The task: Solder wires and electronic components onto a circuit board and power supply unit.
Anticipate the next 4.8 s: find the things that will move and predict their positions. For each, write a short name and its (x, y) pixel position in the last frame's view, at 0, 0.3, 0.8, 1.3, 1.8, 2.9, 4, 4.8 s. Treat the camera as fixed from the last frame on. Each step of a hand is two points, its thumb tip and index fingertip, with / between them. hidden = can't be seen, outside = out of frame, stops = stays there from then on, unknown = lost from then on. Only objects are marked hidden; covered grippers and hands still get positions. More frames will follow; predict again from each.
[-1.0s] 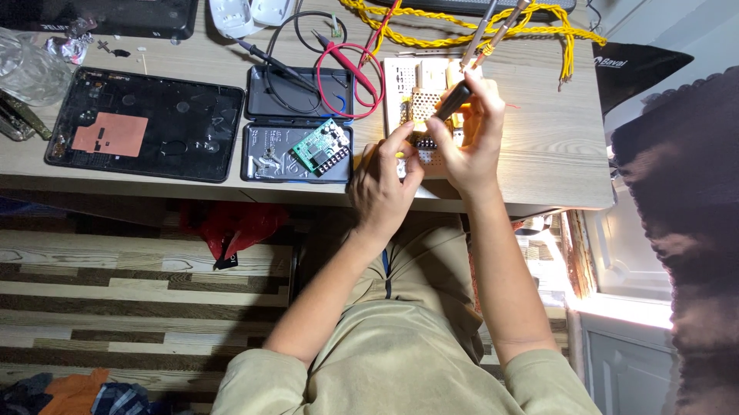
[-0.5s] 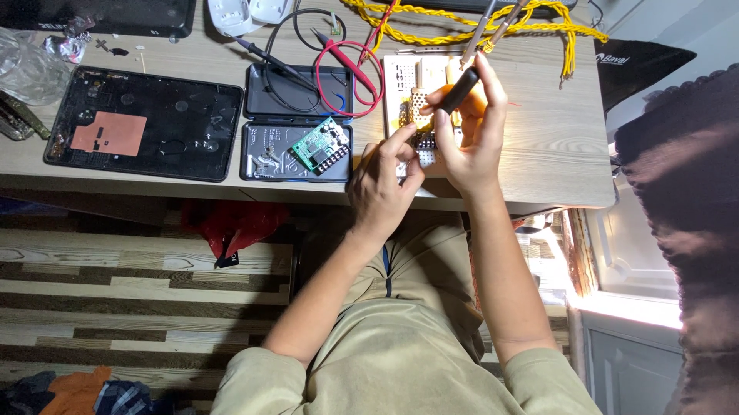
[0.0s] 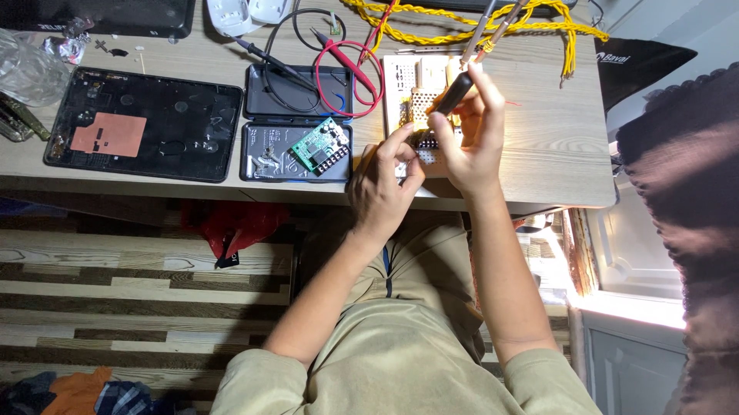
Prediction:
black screwdriver: (451, 97) (457, 95) (460, 93) (458, 95) (461, 94) (553, 100) (548, 97) (544, 93)
left hand: (404, 151)/(406, 128) (405, 149)/(407, 128) (407, 153)/(409, 132) (406, 154)/(410, 134) (410, 160)/(412, 142) (427, 149)/(423, 131) (435, 152)/(436, 146) (221, 129)/(219, 118)
right hand: (434, 113)/(471, 69) (440, 111)/(479, 64) (445, 109)/(484, 61) (444, 112)/(479, 65) (447, 110)/(485, 64) (543, 103)/(607, 89) (537, 97)/(598, 82) (538, 91)/(569, 83)

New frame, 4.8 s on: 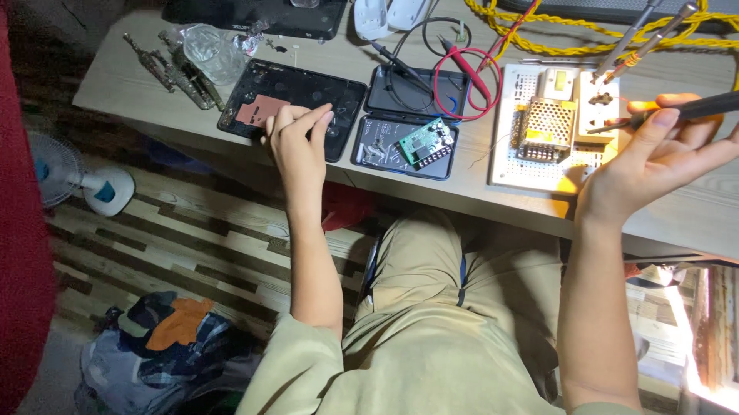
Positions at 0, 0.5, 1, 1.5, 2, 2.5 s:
black screwdriver: (681, 113) (693, 119) (701, 130) (655, 130) (654, 105) (629, 124)
short thin red wire: hidden hidden (634, 123) (612, 96) (611, 84) (604, 92)
left hand: (329, 115)/(330, 105) (489, 164)/(479, 134) (499, 146)/(484, 149) (568, 110)/(562, 108) (605, 89)/(606, 83) (599, 87)/(602, 78)
right hand: (673, 110)/(721, 105) (679, 115)/outside (704, 138)/outside (610, 118)/(622, 94) (613, 87)/(617, 89) (608, 95)/(602, 101)

